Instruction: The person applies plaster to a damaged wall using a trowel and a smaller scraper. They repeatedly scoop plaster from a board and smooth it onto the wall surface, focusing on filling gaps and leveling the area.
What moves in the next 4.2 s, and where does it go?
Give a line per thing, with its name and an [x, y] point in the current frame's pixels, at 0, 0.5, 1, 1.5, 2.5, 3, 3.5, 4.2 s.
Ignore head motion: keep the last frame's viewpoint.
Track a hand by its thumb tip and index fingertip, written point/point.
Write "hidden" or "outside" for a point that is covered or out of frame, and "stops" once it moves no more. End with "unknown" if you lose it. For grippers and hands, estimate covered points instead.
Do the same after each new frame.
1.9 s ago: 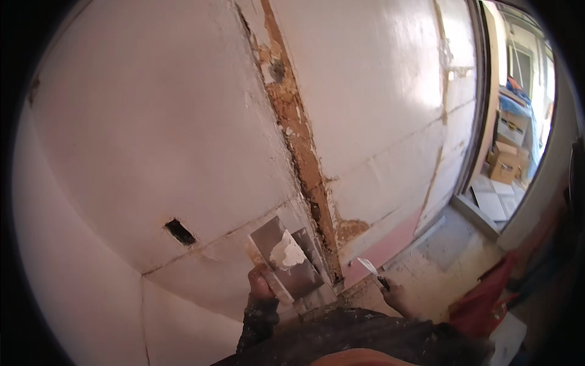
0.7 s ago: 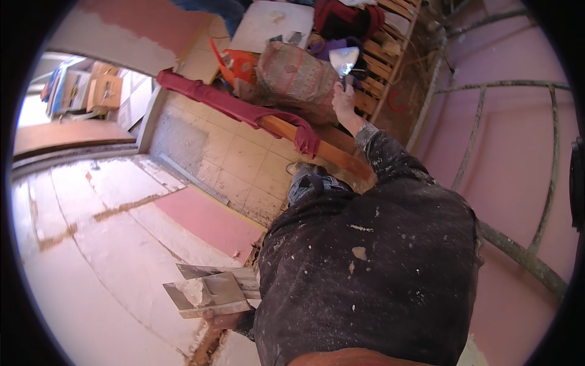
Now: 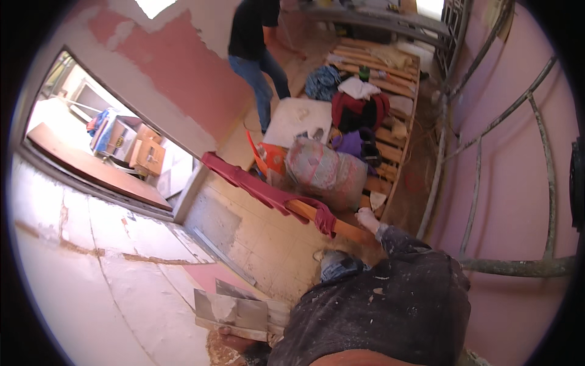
small putty knife with dark handle: [376, 201] [380, 248] hidden hidden hidden hidden hidden hidden
wide steel scraper with wooden grip: [231, 315] [225, 334] [221, 347] outside outside outside outside outside
plaster-stained wide scraper with wooden grip: [256, 302] [230, 315] [192, 310] [212, 281] [237, 317] [255, 353] [266, 364] outside
left hand: [216, 329]/[217, 318] [222, 353]/[221, 341] [229, 363]/[221, 353] outside outside outside outside outside
right hand: [356, 213]/[357, 212] [258, 322]/[250, 315] [210, 302]/[207, 301] [196, 264]/[195, 272] [224, 316]/[226, 320] [241, 351]/[243, 355] [252, 361]/[251, 362] outside

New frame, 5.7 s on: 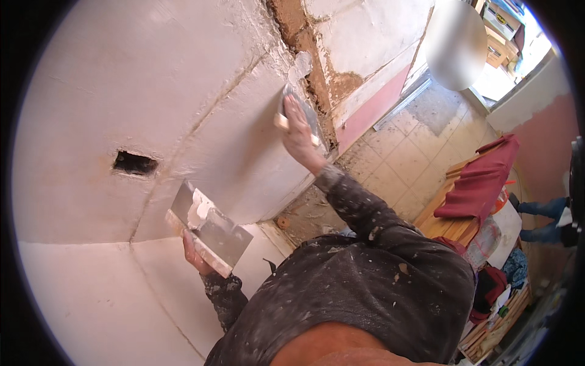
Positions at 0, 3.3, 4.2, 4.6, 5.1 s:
wide steel scraper with wooden grip: [210, 228] [53, 76] [50, 80] hidden [244, 165]
plaster-stained wide scraper with wooden grip: [298, 112] [293, 100] [266, 113] [250, 101] [303, 197]
right hand: [289, 122]/[293, 96] [287, 109]/[289, 101] [272, 125]/[265, 104] [256, 121]/[250, 95] [336, 227]/[304, 259]

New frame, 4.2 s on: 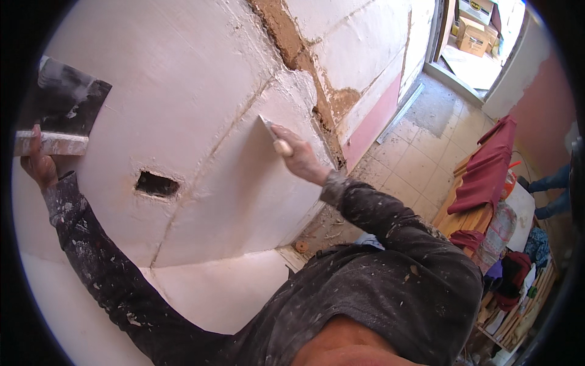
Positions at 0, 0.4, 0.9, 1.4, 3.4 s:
wide steel scraper with wooden grip: [62, 108] [59, 107] [264, 180] [278, 179] [64, 137]
plaster-stained wide scraper with wooden grip: [275, 135] [260, 125] [326, 191] [355, 95] [303, 146]
left hand: [36, 132]/[39, 124] [37, 128]/[42, 119] [259, 185]/[270, 162] [261, 187]/[271, 167] [42, 162]/[36, 159]
right hand: [282, 146]/[274, 127] [267, 143]/[259, 120] [359, 219]/[336, 246] [360, 117]/[338, 108] [299, 149]/[300, 146]

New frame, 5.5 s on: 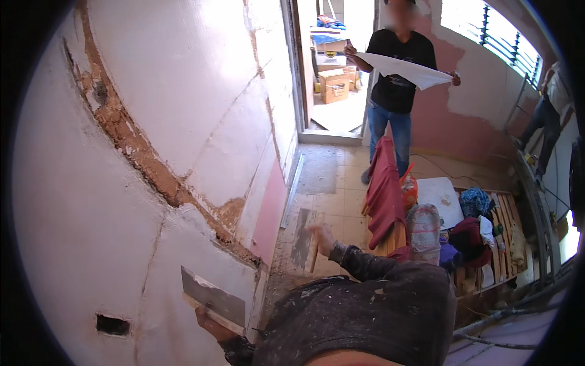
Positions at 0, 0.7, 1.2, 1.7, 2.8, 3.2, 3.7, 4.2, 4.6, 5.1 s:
wide steel scraper with wooden grip: [214, 299] [229, 281] [237, 249] [247, 223] [249, 220] [237, 206] [221, 197] [245, 200] [287, 210] [280, 208]
plaster-stained wide scraper with wooden grip: [306, 240] [323, 211] [332, 208] [343, 207] [341, 216] [331, 203] [323, 178] [311, 171] [315, 166] [318, 173]
left hand: [201, 308]/[206, 295] [214, 286]/[222, 268] [227, 262]/[227, 245] [256, 241]/[249, 228] [258, 237]/[255, 228] [254, 216]/[251, 215] [238, 209]/[234, 201] [261, 205]/[261, 191] [283, 220]/[288, 197] [277, 215]/[282, 194]
right hand: [308, 233]/[305, 233] [336, 196]/[332, 196] [354, 191]/[343, 188] [365, 192]/[357, 189] [353, 203]/[344, 201] [355, 184]/[344, 187] [346, 162]/[334, 159] [329, 149]/[315, 148] [324, 166]/[317, 166] [328, 174]/[324, 175]

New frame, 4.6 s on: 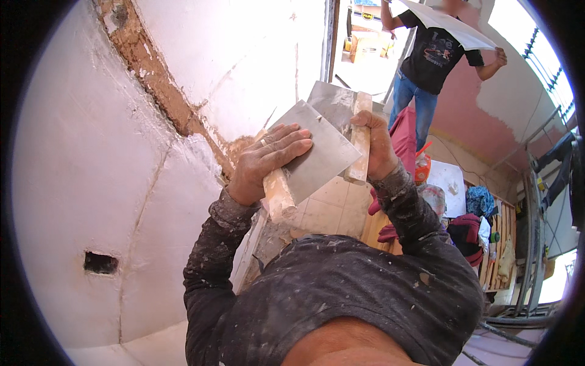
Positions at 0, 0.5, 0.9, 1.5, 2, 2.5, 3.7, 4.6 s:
wide steel scraper with wooden grip: [306, 156] [299, 152] [303, 152] [238, 163] [219, 193] [213, 211] [227, 226] [113, 217]
plaster-stained wide scraper with wooden grip: [343, 117] [345, 125] [349, 130] [373, 133] [281, 152] [267, 171] [286, 212] [354, 125]
left hand: [300, 166]/[310, 141] [293, 160]/[303, 138] [297, 161]/[310, 139] [250, 161]/[248, 150] [201, 195]/[209, 189] [201, 217]/[204, 205] [229, 236]/[229, 225] [97, 218]/[86, 228]
right hand: [352, 119]/[344, 117] [355, 128]/[350, 128] [364, 133]/[358, 134] [391, 127]/[382, 126] [304, 140]/[298, 139] [277, 190]/[277, 181] [299, 190]/[292, 194] [380, 105]/[367, 107]

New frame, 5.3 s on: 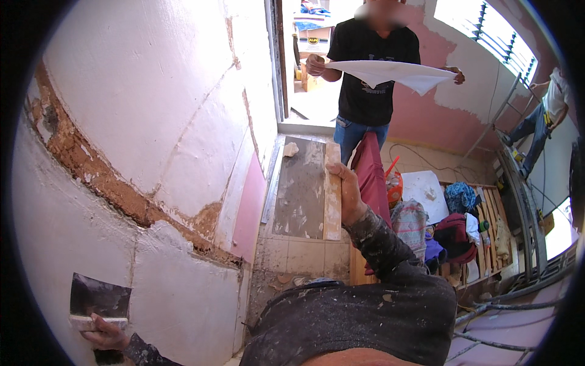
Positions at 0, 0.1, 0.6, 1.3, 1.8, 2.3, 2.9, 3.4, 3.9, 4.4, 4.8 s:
plaster-stained wide scraper with wooden grip: [307, 188] [307, 188] [309, 189] [303, 198] [303, 204] [306, 206] [273, 218] [222, 252] [203, 259] [207, 278] [192, 284]
left hand: [89, 313]/[79, 320] [88, 314]/[80, 318] [89, 312]/[80, 313] [92, 306]/[78, 309] [96, 313]/[78, 309] [96, 309]/[79, 306] [96, 299]/[88, 308] stops
right hand: [332, 166]/[317, 167] [332, 166]/[317, 168] [334, 166]/[320, 169] [328, 174]/[319, 181] [326, 181]/[311, 184] [329, 184]/[317, 187] [286, 218]/[282, 220] [223, 260]/[228, 263] [202, 264]/[206, 266] [206, 289]/[207, 279] [192, 286]/[193, 280]

